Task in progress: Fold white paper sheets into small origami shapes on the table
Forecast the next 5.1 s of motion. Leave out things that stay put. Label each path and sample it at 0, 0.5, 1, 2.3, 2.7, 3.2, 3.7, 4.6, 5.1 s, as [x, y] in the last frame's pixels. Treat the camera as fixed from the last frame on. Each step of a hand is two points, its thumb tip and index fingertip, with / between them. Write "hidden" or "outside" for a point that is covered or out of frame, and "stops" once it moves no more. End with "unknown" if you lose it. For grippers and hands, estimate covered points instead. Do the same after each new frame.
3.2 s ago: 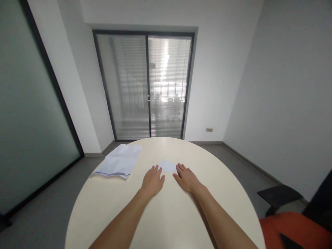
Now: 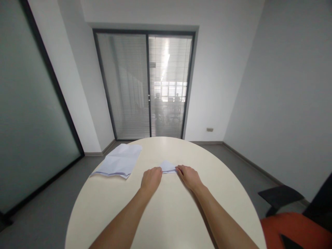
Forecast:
left hand: [161, 171]/[160, 173] [162, 172]/[161, 171] [162, 170]/[160, 172] [156, 162]/[158, 161] [157, 169]/[156, 162] [159, 174]/[164, 171] [164, 178]/[168, 173] [169, 179]/[168, 175] [169, 181]/[169, 174]
right hand: [177, 169]/[176, 171] [177, 169]/[176, 170] [176, 166]/[173, 167] [175, 166]/[170, 160] [172, 170]/[166, 167] [169, 180]/[163, 176] [169, 181]/[165, 176] [176, 168]/[174, 165] [181, 169]/[177, 161]

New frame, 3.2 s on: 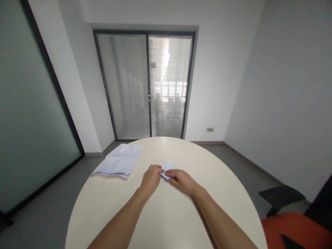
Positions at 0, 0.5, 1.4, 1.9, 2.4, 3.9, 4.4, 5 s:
left hand: [159, 174]/[164, 171] [164, 178]/[168, 173] [168, 178]/[168, 175] [169, 180]/[168, 174] [168, 181]/[168, 175] [166, 174]/[166, 172] stops
right hand: [168, 180]/[163, 176] [169, 181]/[165, 176] [175, 168]/[174, 164] [181, 169]/[177, 161] unknown

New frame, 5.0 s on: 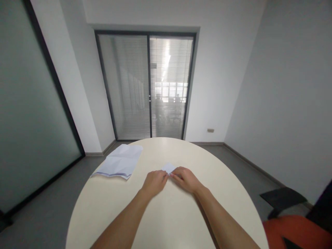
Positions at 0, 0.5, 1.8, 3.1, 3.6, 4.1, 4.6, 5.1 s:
small folded white paper: [169, 170] [170, 171] [170, 177] [171, 178] [170, 177] [171, 178] [171, 176] [168, 175]
left hand: [167, 176]/[167, 178] [169, 175]/[168, 178] [169, 181]/[169, 179] [171, 184]/[169, 180] [172, 184]/[170, 178] [173, 188]/[171, 178] [173, 185]/[170, 173] [166, 181]/[167, 173]
right hand: [172, 175]/[170, 178] [171, 174]/[171, 178] [171, 177]/[167, 170] [172, 177]/[172, 168] [171, 178]/[171, 169] [174, 173]/[172, 166] [176, 172]/[174, 166] [169, 184]/[166, 173]

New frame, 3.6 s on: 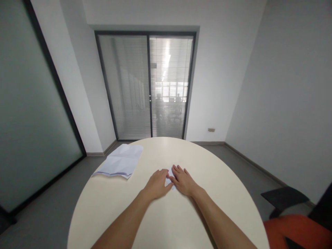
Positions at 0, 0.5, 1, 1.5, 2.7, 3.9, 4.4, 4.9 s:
left hand: [172, 183]/[170, 177] [173, 187]/[171, 177] [173, 184]/[170, 172] [166, 180]/[167, 172] [164, 172]/[167, 174] [165, 176]/[168, 173] [165, 176]/[169, 171] [168, 179]/[170, 172]
right hand: [171, 177]/[171, 168] [174, 172]/[172, 165] [176, 171]/[174, 165] [169, 183]/[166, 172] [171, 175]/[169, 177] [172, 178]/[166, 171] [174, 178]/[168, 169] [172, 177]/[173, 167]

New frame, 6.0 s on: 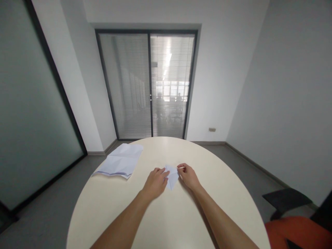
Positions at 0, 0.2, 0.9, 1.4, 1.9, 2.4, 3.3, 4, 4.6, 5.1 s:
small folded white paper: [172, 176] [172, 176] [169, 176] [171, 176] [172, 174] [174, 177] [170, 165] [174, 164] stops
left hand: [167, 178]/[170, 172] [167, 177]/[170, 171] [162, 169]/[162, 163] [165, 169]/[164, 166] [164, 169]/[164, 167] [166, 168]/[165, 168] [161, 162]/[159, 164] [165, 167]/[162, 168] stops

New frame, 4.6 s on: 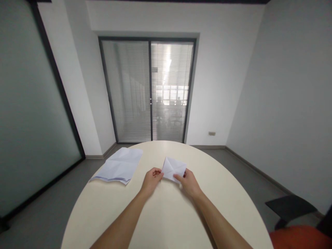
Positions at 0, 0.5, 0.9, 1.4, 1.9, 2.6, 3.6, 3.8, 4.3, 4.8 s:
small folded white paper: [173, 169] [173, 170] [170, 174] [170, 180] [171, 179] [169, 176] [168, 172] [168, 170] [166, 168] [168, 170]
left hand: [165, 173]/[162, 173] [164, 173]/[163, 172] [162, 177]/[164, 174] [161, 183]/[165, 180] [166, 185]/[170, 178] [164, 179]/[166, 180] [167, 174]/[167, 173] [165, 171]/[167, 170] [166, 171]/[166, 165] [167, 177]/[169, 167]
right hand: [173, 174]/[173, 170] [173, 174]/[173, 170] [176, 175]/[172, 175] [181, 184]/[171, 181] [178, 185]/[169, 177] [175, 179]/[173, 180] [174, 172]/[169, 170] [173, 170]/[168, 168] [169, 171]/[163, 165] [168, 172]/[165, 165]

